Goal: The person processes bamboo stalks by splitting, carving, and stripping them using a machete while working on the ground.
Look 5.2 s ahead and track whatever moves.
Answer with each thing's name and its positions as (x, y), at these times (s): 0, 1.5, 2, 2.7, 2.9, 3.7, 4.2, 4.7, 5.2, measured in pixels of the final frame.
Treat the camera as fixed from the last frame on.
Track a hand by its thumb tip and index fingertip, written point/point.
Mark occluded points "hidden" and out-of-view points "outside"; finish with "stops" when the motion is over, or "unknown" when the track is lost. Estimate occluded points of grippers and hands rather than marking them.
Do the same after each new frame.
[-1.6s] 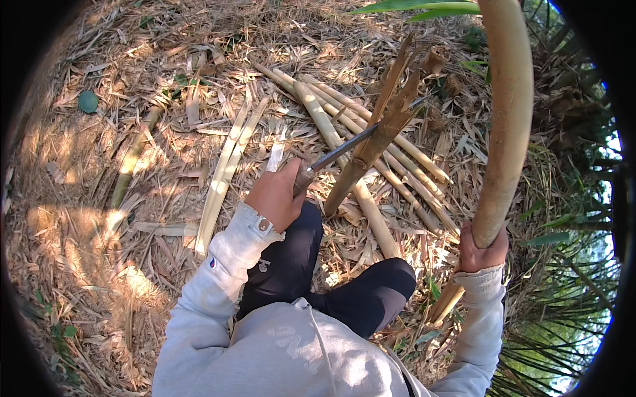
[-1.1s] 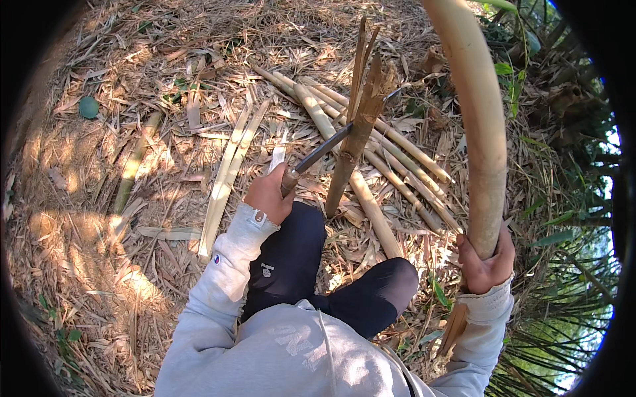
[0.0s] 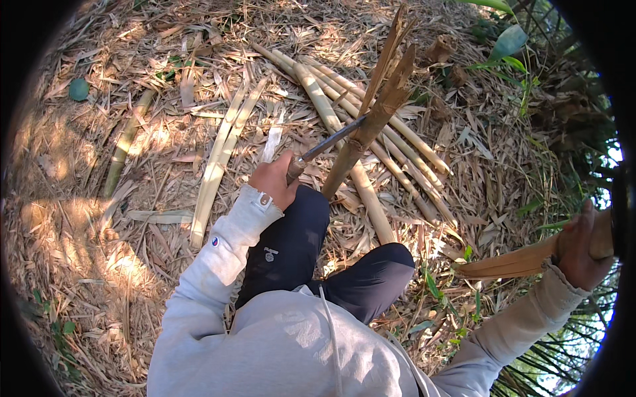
machete: (336, 137) (329, 138) (344, 146) (342, 140) (342, 140) (346, 148) (339, 139) (339, 138) (329, 134)
splintered brown bamboo piece: (372, 124) (356, 126) (371, 145) (370, 129) (369, 134) (377, 140) (370, 118) (373, 110) (360, 110)
long cracked bamboo pole: (596, 236) (562, 272) (430, 210) (494, 185) (429, 186) (423, 193) (398, 162) (450, 162) (404, 166)
left hand: (294, 180)/(289, 161) (295, 177)/(290, 164) (303, 188)/(298, 175) (309, 180)/(300, 167) (308, 180)/(302, 165) (304, 170)/(297, 157) (315, 172)/(303, 161) (307, 175)/(296, 166) (298, 172)/(286, 162)
right hand: (571, 207)/(584, 199) (530, 310)/(558, 271) (424, 272)/(452, 230) (475, 253)/(510, 220) (426, 257)/(453, 213) (420, 267)/(446, 218) (396, 265)/(399, 252) (424, 219)/(434, 199) (411, 236)/(434, 214)

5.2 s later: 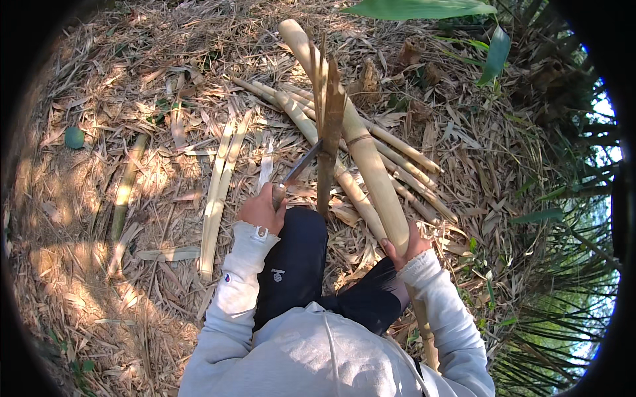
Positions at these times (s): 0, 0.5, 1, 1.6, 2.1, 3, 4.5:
machete: (305, 161) (310, 148) (290, 159) (280, 67) (278, 71) (246, 88) (261, 88)
splintered brown bamboo piece: (330, 134) (323, 139) (291, 138) (307, 45) (304, 60) (266, 73) (285, 81)
long cracked bamboo pole: (376, 179) (484, 210) (494, 208) (413, 217) stops
thick pale bamboo pole: (340, 174) (340, 174) (340, 174) (358, 161) (474, 112) hidden (378, 55)
left hand: (283, 200)/(272, 192) (292, 193)/(282, 190) (281, 206)/(272, 205) (261, 138)/(246, 137) (251, 117)/(238, 103) (208, 127)/(201, 121) (223, 116)/(222, 107)
right hand: (394, 241)/(414, 216) (450, 208)/(461, 199) (448, 230)/(460, 223) (389, 233)/(395, 215) (454, 237)/(467, 204) (555, 78)/(578, 85) (384, 188)/(411, 133)

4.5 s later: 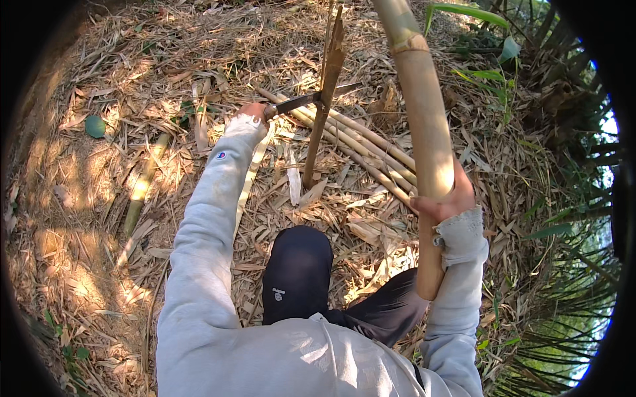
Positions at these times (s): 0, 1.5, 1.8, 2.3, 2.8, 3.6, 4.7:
machete: (303, 101) (298, 110) (289, 113) (286, 109) (275, 115) (280, 110) (304, 115)
splintered brown bamboo piece: (326, 97) (322, 103) (313, 108) (307, 106) (295, 107) (300, 101) (324, 108)
thick pale bamboo pole: (419, 84) (349, 131) (453, 92) (330, 136) (469, 68) (385, 80) (534, 137)
left hand: (266, 124)/(265, 115) (262, 133)/(259, 126) (254, 135)/(254, 125) (258, 132)/(256, 124) (239, 141)/(239, 137) (253, 136)/(251, 128) (275, 140)/(270, 134)
right hand: (417, 198)/(440, 152) (367, 209)/(384, 175) (428, 182)/(462, 132) (352, 208)/(367, 183) (434, 140)/(463, 112) (399, 171)/(425, 130) (501, 111)/(544, 88)

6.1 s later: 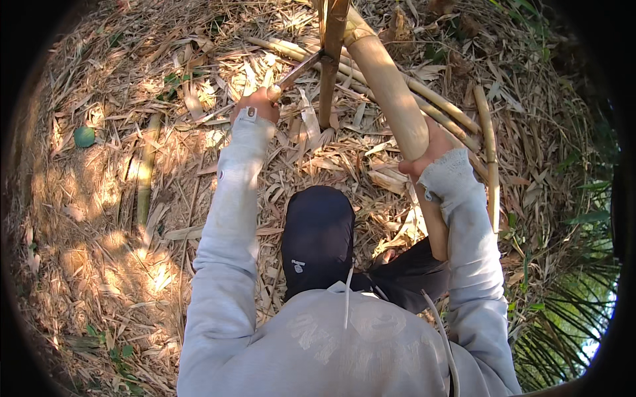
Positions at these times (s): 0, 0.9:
machete: (303, 66) (282, 69)
splintered brown bamboo piece: (330, 55) (304, 54)
thick pale bamboo pole: (378, 67) (349, 67)
right hand: (398, 157)/(412, 112) (391, 148)/(400, 120)

